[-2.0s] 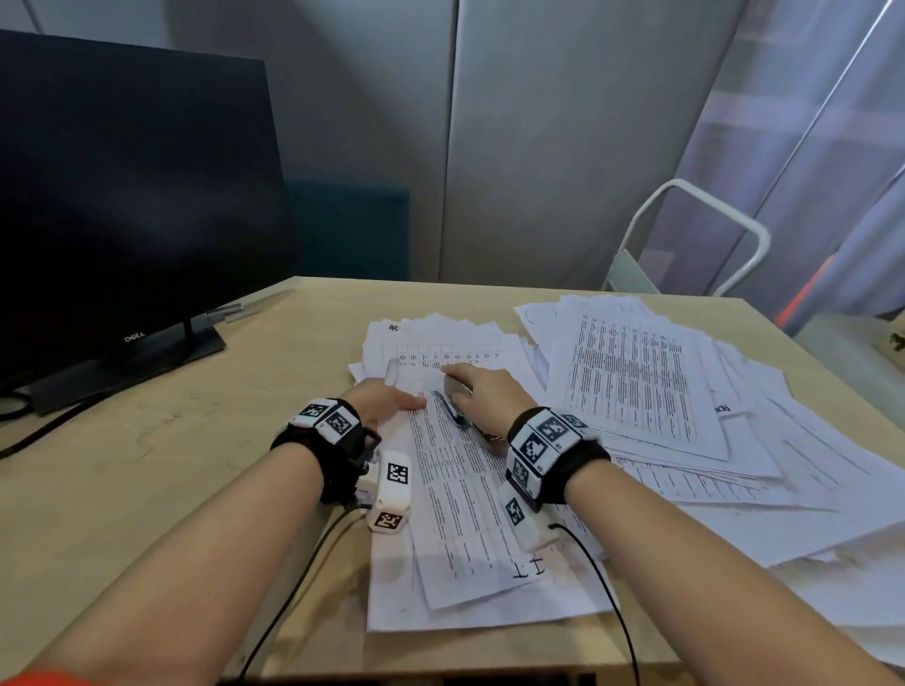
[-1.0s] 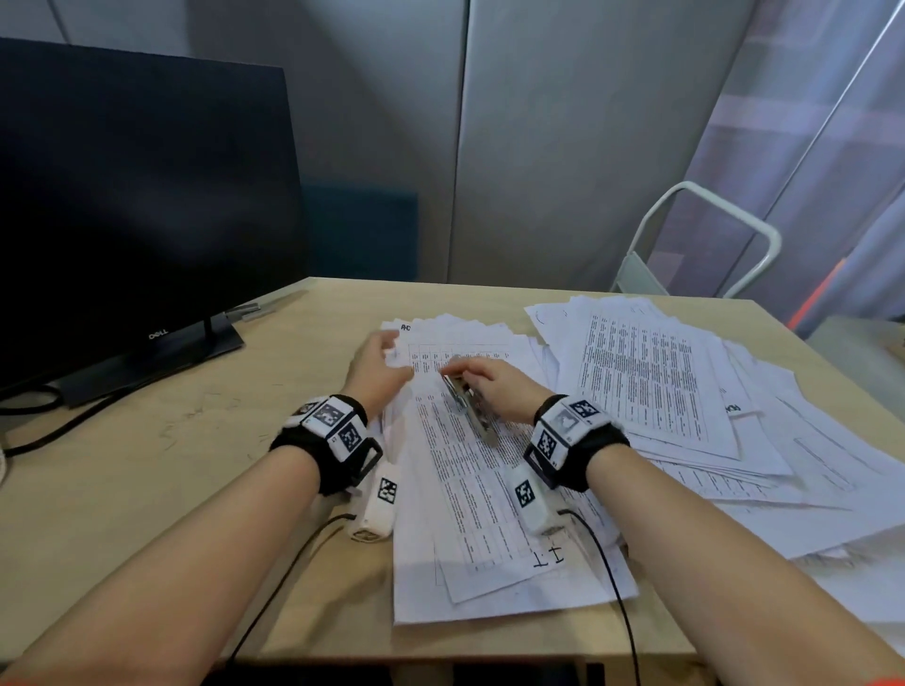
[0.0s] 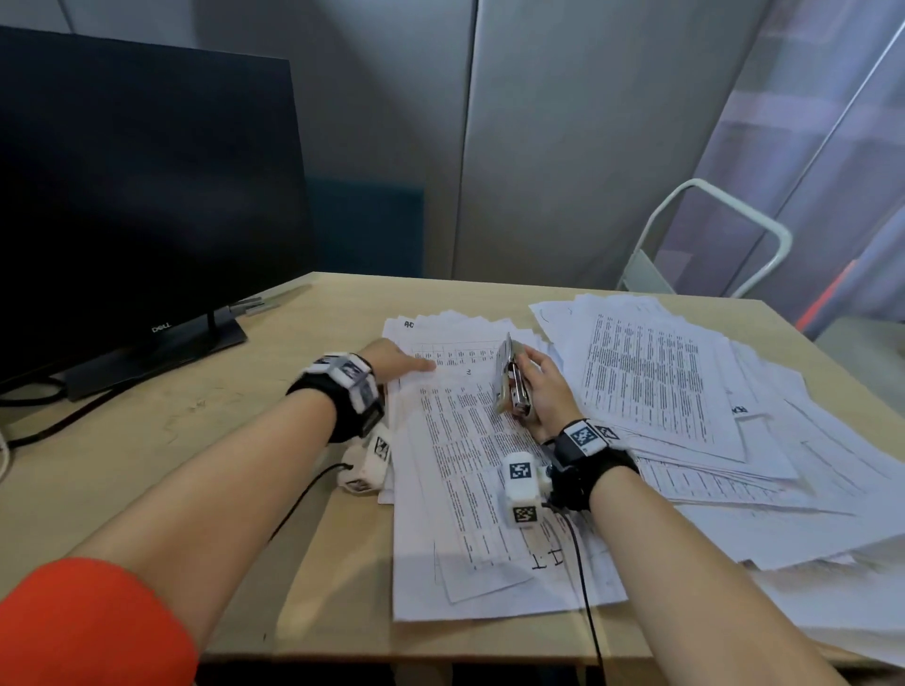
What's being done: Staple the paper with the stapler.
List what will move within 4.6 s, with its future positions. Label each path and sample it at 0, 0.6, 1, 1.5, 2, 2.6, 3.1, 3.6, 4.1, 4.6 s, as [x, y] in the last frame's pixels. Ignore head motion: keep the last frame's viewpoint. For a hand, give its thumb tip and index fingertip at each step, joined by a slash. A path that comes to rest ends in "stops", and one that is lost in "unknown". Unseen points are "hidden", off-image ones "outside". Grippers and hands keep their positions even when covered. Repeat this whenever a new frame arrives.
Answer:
silver-grey stapler: [512, 379] [540, 361] [602, 344] [627, 344] [472, 403] [489, 397] [465, 423] [515, 401] [520, 393] [529, 375]
printed paper set marked IT: [481, 478] [457, 392] [553, 360] [636, 371] [662, 381] stops
printed paper set with tables: hidden hidden [463, 435] [501, 489] [495, 494] [497, 491] [494, 494] [492, 487] [488, 472] [454, 363]
left hand: [436, 365]/[413, 375] [411, 337]/[407, 325] [457, 410]/[444, 369] [455, 441]/[437, 390] [454, 440]/[412, 370] [455, 439]/[413, 372] [393, 401]/[396, 398] [452, 403]/[425, 365] [441, 432]/[430, 415] [360, 272]/[381, 312]
right hand: [517, 351]/[511, 352] [546, 331]/[533, 350] [591, 317]/[608, 346] [616, 327]/[631, 334] [474, 398]/[447, 367] [484, 369]/[461, 366] [456, 395]/[420, 379] [516, 373]/[521, 357] [510, 380]/[512, 389] [521, 350]/[521, 371]

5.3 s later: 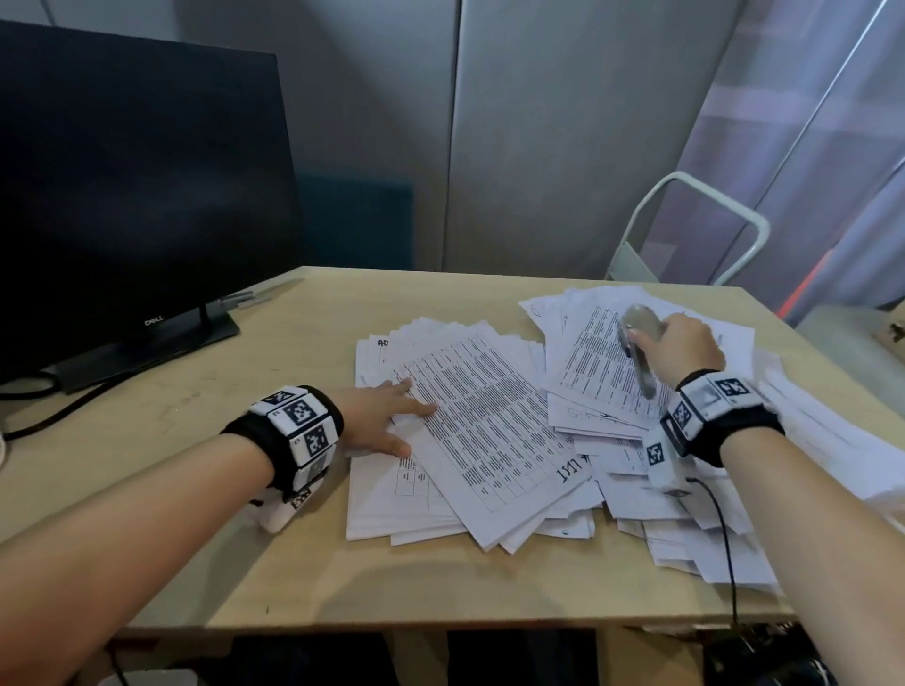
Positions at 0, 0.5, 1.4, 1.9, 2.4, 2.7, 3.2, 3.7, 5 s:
silver-grey stapler: [638, 348] [439, 392] [443, 385] [461, 377] [445, 371] [456, 374] [452, 384] [444, 321] [500, 372]
printed paper set with tables: [622, 361] [641, 361] stops
printed paper set marked TASK LIST: [488, 429] [468, 455] [469, 451] [477, 457] [471, 455] [475, 454] [466, 461] [485, 469] [462, 460]
left hand: [412, 452]/[432, 401] [411, 421]/[375, 372] [420, 437]/[387, 367] [422, 446]/[414, 357] [418, 447]/[413, 364] [421, 445]/[413, 363] [418, 454]/[420, 368] [424, 431]/[423, 378] [438, 384]/[408, 363]
right hand: [628, 329]/[658, 341] [431, 385]/[410, 354] [425, 359]/[405, 364] [455, 368]/[435, 369] [447, 368]/[425, 373] [447, 355]/[426, 357] [449, 361]/[430, 359] [450, 319]/[417, 319] [500, 352]/[496, 354]

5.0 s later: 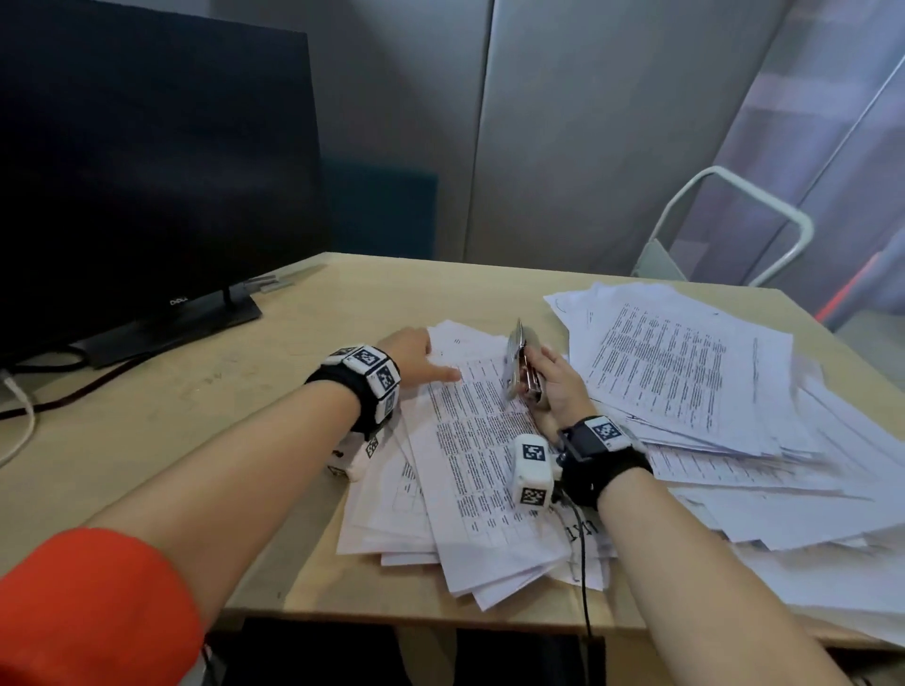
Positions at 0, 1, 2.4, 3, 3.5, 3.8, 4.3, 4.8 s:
silver-grey stapler: [522, 368] [538, 356] [633, 322] [684, 351] [592, 340] [476, 382] [460, 373] [481, 373]
printed paper set marked TASK LIST: [481, 455] [483, 413] [500, 339] [654, 372] [692, 382] stops
printed paper set with tables: hidden hidden [474, 494] [474, 494] [497, 446] [492, 467] [490, 467] [497, 464]
left hand: [458, 376]/[428, 354] [414, 354]/[418, 337] [403, 298]/[399, 277] [437, 387]/[393, 354] [440, 386]/[430, 350] [449, 402]/[426, 369] stops
right hand: [523, 347]/[519, 348] [540, 330]/[547, 360] [632, 300]/[629, 329] [678, 322]/[692, 359] [582, 326]/[594, 311] [481, 379]/[458, 352] [463, 380]/[443, 365] [485, 356]/[460, 342]

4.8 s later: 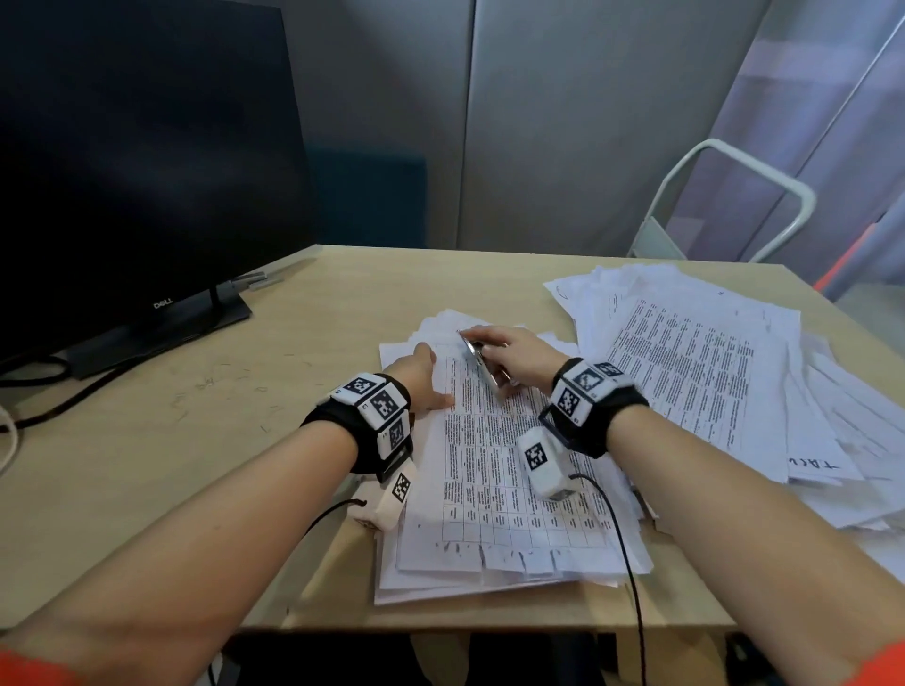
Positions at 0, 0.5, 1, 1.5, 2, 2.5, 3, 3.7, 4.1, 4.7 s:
silver-grey stapler: [485, 366] [469, 387] [541, 360] [550, 354] [555, 348] [633, 333] [638, 332] [694, 319] [712, 341] [501, 391]
printed paper set with tables: [506, 460] [499, 458] [496, 450] [498, 447] [500, 372] [516, 363] [544, 360] [637, 356] [695, 374] [798, 383]
printed paper set with tables: hidden hidden hidden hidden hidden hidden [521, 494] [521, 494] [552, 473] [524, 473]
left hand: [453, 398]/[429, 359] [385, 375]/[392, 371] [465, 358]/[447, 332] [426, 440]/[445, 425] [410, 323]/[422, 328] [385, 325]/[380, 315] [359, 322]/[374, 314] [445, 365]/[405, 356] [460, 368]/[447, 369] [452, 374]/[456, 379]
right hand: [488, 348]/[461, 335] [464, 369]/[418, 342] [540, 344]/[544, 319] [553, 341]/[535, 347] [548, 326]/[549, 343] [637, 306]/[623, 314] [629, 305]/[624, 322] [685, 287]/[694, 323] [702, 340]/[736, 335] [502, 373]/[481, 340]

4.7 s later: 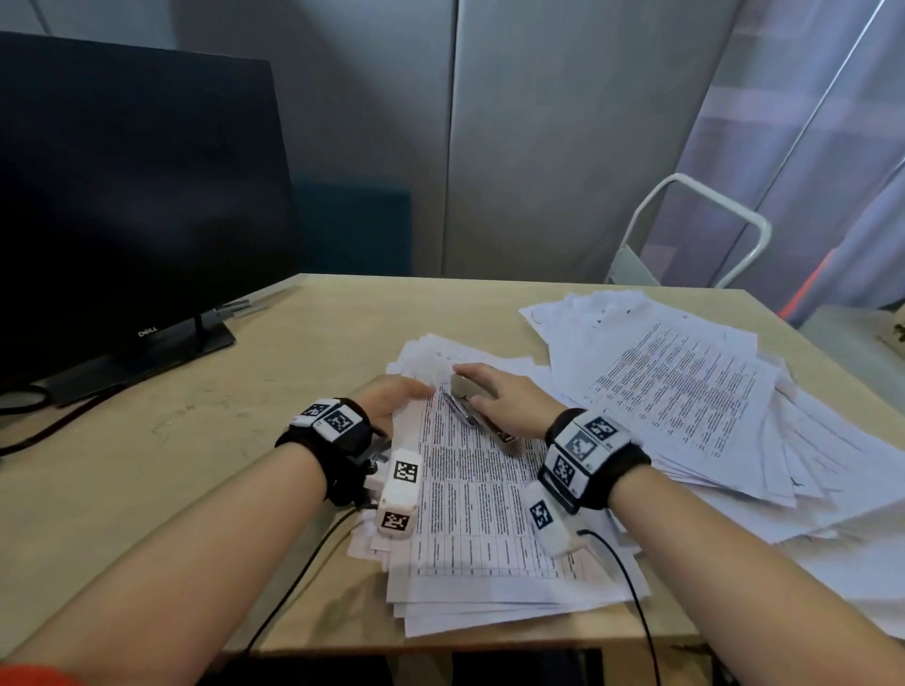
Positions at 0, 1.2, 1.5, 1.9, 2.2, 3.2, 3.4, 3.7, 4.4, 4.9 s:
silver-grey stapler: [475, 412] [469, 404] [439, 389] [476, 389] [509, 383] [501, 369] [520, 347] [587, 335] [549, 361] [485, 403]
printed paper set with tables: [488, 488] [497, 487] [495, 484] [495, 484] [488, 480] [451, 426] [447, 339] [543, 350] [655, 374] [655, 374]
printed paper set with tables: hidden hidden hidden hidden hidden hidden [477, 502] [477, 502] [491, 459] [487, 480]
left hand: [429, 396]/[433, 401] [419, 380]/[402, 347] [397, 397]/[420, 388] [336, 376]/[334, 387] [397, 362]/[390, 354] [397, 380]/[395, 371] [375, 302]/[375, 292] [437, 369]/[398, 371] [439, 365]/[439, 360] [434, 383]/[440, 385]
right hand: [476, 395]/[456, 363] [462, 380]/[431, 372] [437, 385]/[398, 375] [469, 364]/[476, 333] [508, 356]/[496, 357] [498, 341]/[498, 366] [518, 325]/[513, 344] [571, 312]/[597, 340] [542, 340]/[548, 336] [475, 386]/[477, 357]

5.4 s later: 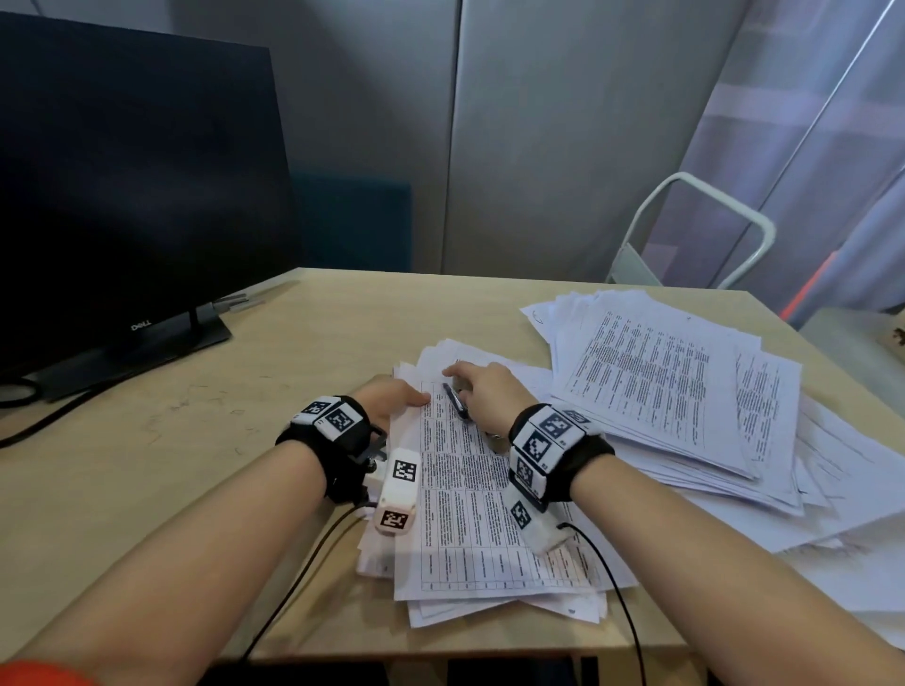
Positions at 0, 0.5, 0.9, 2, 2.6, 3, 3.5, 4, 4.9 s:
silver-grey stapler: [467, 406] [477, 404] [503, 406] [475, 402] [451, 403] [513, 390] [523, 383] [552, 350] [493, 370]
printed paper set with tables: [484, 484] [491, 472] [500, 487] [493, 484] [489, 485] [481, 486] [489, 470] [455, 324] [461, 431]
left hand: [426, 407]/[423, 412] [431, 403]/[418, 399] [442, 403]/[424, 401] [421, 381]/[407, 337] [353, 390]/[366, 385] [423, 380]/[407, 361] [423, 418]/[437, 395] [407, 292]/[418, 276] [390, 325]/[422, 339]
right hand: [465, 388]/[444, 372] [476, 377]/[451, 374] [496, 393]/[473, 394] [471, 376]/[450, 378] [436, 391]/[423, 395] [511, 368]/[512, 359] [518, 367]/[506, 367] [548, 325]/[527, 347] [488, 339]/[490, 362]

